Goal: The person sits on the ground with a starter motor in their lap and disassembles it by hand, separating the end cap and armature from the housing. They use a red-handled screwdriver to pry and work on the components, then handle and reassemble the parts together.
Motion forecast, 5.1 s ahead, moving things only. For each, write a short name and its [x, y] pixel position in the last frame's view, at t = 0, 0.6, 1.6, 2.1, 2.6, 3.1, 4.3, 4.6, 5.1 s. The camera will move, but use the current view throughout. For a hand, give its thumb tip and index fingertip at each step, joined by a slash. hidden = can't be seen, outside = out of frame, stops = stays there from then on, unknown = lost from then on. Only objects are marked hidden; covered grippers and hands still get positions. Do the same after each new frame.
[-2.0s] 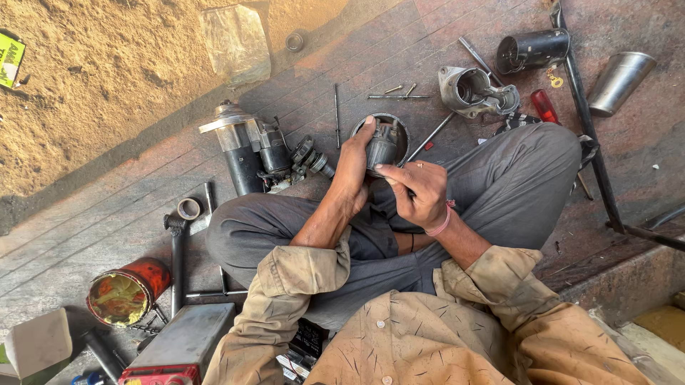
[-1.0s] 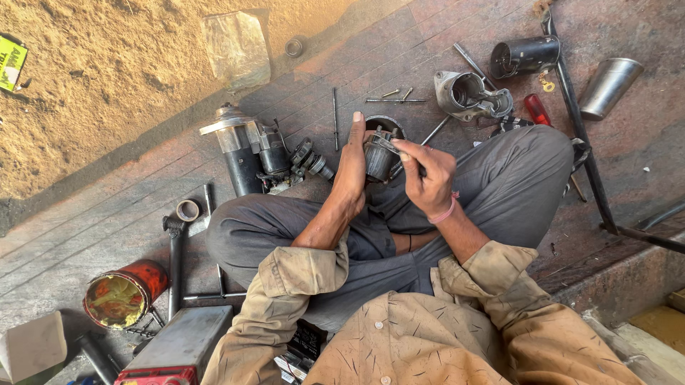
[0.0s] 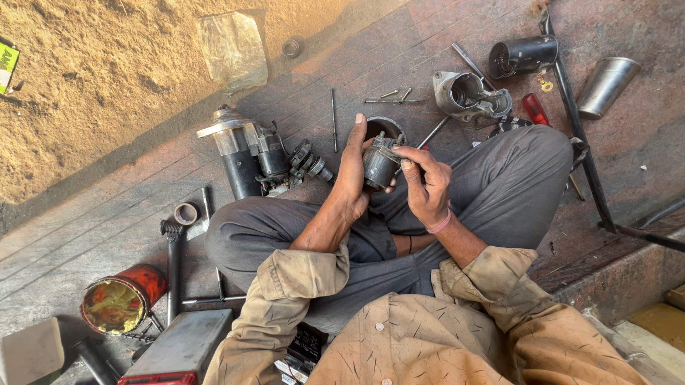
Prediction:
grey starter solenoid with terminal studs: [381, 163] [377, 161] [375, 159] [376, 159] [376, 160] [377, 161] [374, 159] [374, 157] [372, 150]
short flat metal scraper blade: [389, 154] [377, 169] [385, 152] [384, 147] [381, 162] [384, 154] [376, 166] [381, 159] [383, 156]
left hand: [356, 119]/[393, 145] [352, 116]/[391, 142] [347, 115]/[388, 140] [342, 117]/[388, 143] [343, 117]/[387, 140] [348, 118]/[389, 143] [349, 117]/[386, 141] [355, 120]/[380, 133] [365, 129]/[370, 124]
right hand: [403, 162]/[395, 151] [392, 169]/[382, 163] [402, 160]/[392, 150] [403, 156]/[393, 146] [393, 167]/[385, 158] [396, 162]/[391, 153] [388, 170]/[381, 162] [391, 167]/[384, 155] [391, 167]/[391, 151]

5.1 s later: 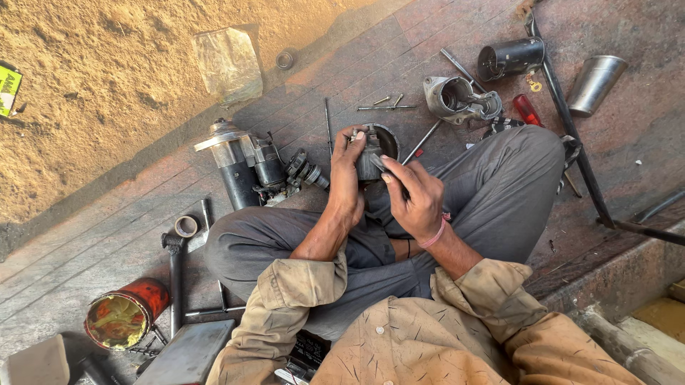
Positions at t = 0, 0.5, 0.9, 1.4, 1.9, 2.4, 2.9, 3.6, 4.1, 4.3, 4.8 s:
grey starter solenoid with terminal studs: [367, 156] [362, 158] [359, 156] [359, 158] [356, 153] [360, 155] [364, 151] [355, 154] [357, 150] [351, 151] [355, 156]
short flat metal scraper blade: [378, 161] [376, 155] [369, 166] [368, 154] [369, 166] [371, 152] [361, 164] [363, 167] [356, 164] [357, 171] [363, 163]
left hand: [360, 136]/[365, 131] [355, 143]/[355, 134] [349, 147]/[350, 139] [352, 146]/[351, 137] [349, 142]/[348, 136] [352, 139]/[352, 133] [355, 133]/[355, 133] [347, 120]/[351, 132] [341, 120]/[351, 136] [333, 119]/[343, 133] [339, 122]/[343, 138]
right hand: [386, 172]/[385, 156] [381, 175]/[379, 153] [375, 182]/[372, 159] [376, 175]/[372, 151] [375, 181]/[370, 159] [376, 177]/[373, 154] [369, 181]/[363, 164] [372, 183]/[366, 164] [365, 184]/[359, 164] [366, 184]/[360, 165] [371, 180]/[366, 162]

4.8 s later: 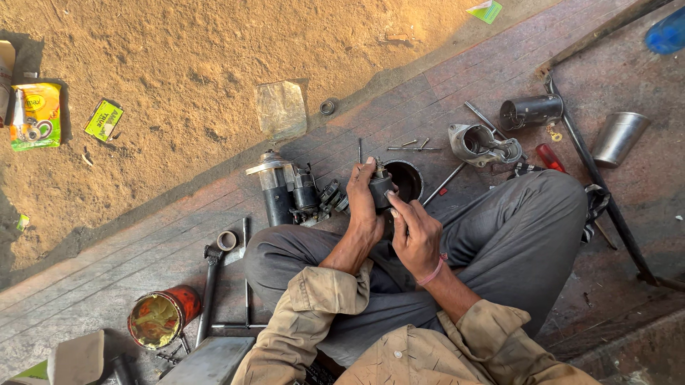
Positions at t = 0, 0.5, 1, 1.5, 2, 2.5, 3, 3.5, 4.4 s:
short flat metal scraper blade: [389, 195] [388, 195] [389, 203] [387, 194] [375, 212] [388, 204] [385, 193] stops
right hand: [396, 211]/[391, 193] [397, 211]/[391, 194] [393, 212]/[396, 205] [390, 210]/[394, 202] [378, 223]/[378, 214] [392, 216]/[393, 203] [390, 208]/[389, 198] [393, 210]/[391, 199] [389, 213]/[386, 202]

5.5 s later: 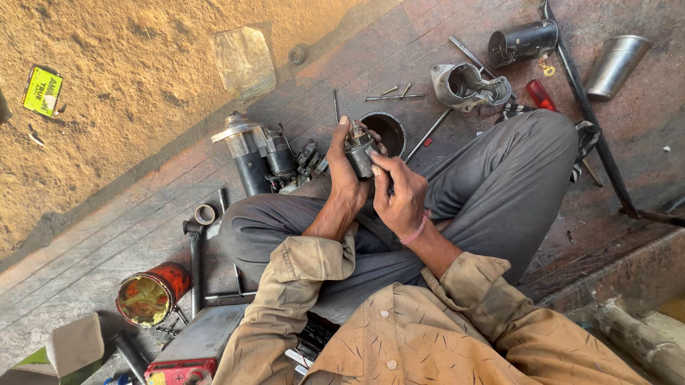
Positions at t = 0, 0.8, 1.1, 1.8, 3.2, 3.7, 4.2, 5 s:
grey starter solenoid with terminal studs: [361, 152] [365, 150] [366, 151] [373, 157] [382, 161] [380, 159] [378, 156] [391, 158]
short flat metal scraper blade: [371, 153] [375, 166] [371, 172] [388, 146] [382, 153] [385, 162] [383, 162] [438, 130]
left hand: [343, 120]/[362, 129] [347, 116]/[365, 128] [348, 115]/[367, 131] [362, 116]/[389, 137] [376, 130]/[389, 144] [357, 120]/[387, 135] [363, 120]/[387, 134] [420, 181]/[420, 155]
right hand: [378, 169]/[376, 158] [378, 174]/[376, 164] [376, 180]/[372, 167] [400, 152]/[397, 144] [393, 164]/[388, 157] [392, 165]/[388, 159] [389, 167]/[387, 160] [445, 137]/[443, 132]

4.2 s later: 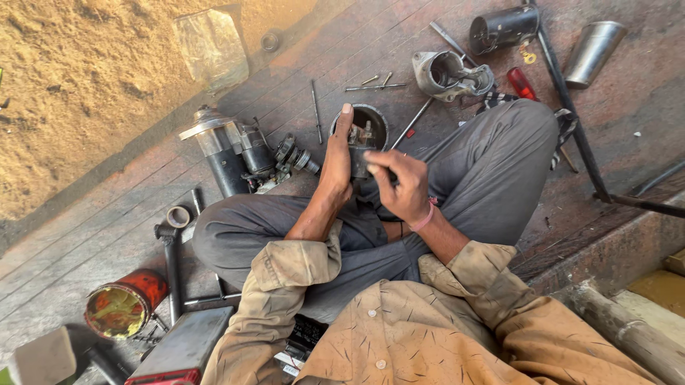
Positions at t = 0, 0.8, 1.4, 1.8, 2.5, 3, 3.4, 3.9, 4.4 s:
grey starter solenoid with terminal studs: [362, 155] [376, 174] [294, 112] [300, 106] [301, 114] [302, 119] [300, 118] [300, 126] [300, 126]
short flat metal scraper blade: [366, 157] [420, 118] [434, 119] hidden hidden [424, 133] stops
black cylindrical starter motor housing with end cap: [504, 29] [504, 29] [504, 29] [504, 29] [504, 29] [498, 27] [498, 26] [517, 40] [386, 152]
left hand: [343, 112]/[369, 126] [405, 176]/[403, 148] [322, 117]/[283, 97] [311, 120]/[288, 90] [302, 119]/[292, 87] [302, 122]/[288, 89] [313, 121]/[286, 85] [342, 94]/[312, 75] [370, 116]/[391, 113]
right hand: [372, 162]/[369, 154] [428, 127]/[426, 122] [440, 123]/[437, 119] [434, 131]/[431, 129] [417, 125]/[418, 112] [474, 58]/outside [464, 54]/outside [502, 50]/[545, 9] [387, 176]/[386, 132]

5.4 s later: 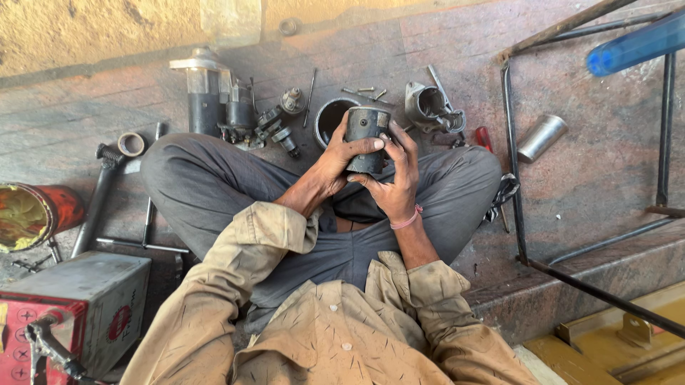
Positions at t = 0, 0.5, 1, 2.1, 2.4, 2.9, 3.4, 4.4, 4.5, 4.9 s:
black cylindrical starter motor housing with end cap: [366, 140] [371, 40] [378, 49] [383, 59] [381, 49] [380, 80] [386, 189] [372, 204] [371, 201] [370, 197]
left hand: [380, 142]/[373, 115] [398, 67]/[363, 3] [391, 77]/[381, 13] [395, 76]/[390, 32] [397, 75]/[385, 24] [398, 79]/[379, 42] [400, 183]/[401, 155] [383, 204]/[386, 188] [382, 204]/[384, 187] [363, 177]/[379, 180]
right hand: [348, 177]/[385, 133] [376, 159]/[422, 117] [378, 163]/[419, 132] [358, 78]/[399, 26] [368, 86]/[404, 26] [371, 115]/[407, 45] [379, 225]/[409, 170] [379, 226]/[390, 196] [380, 221]/[390, 195] [381, 219]/[387, 195]

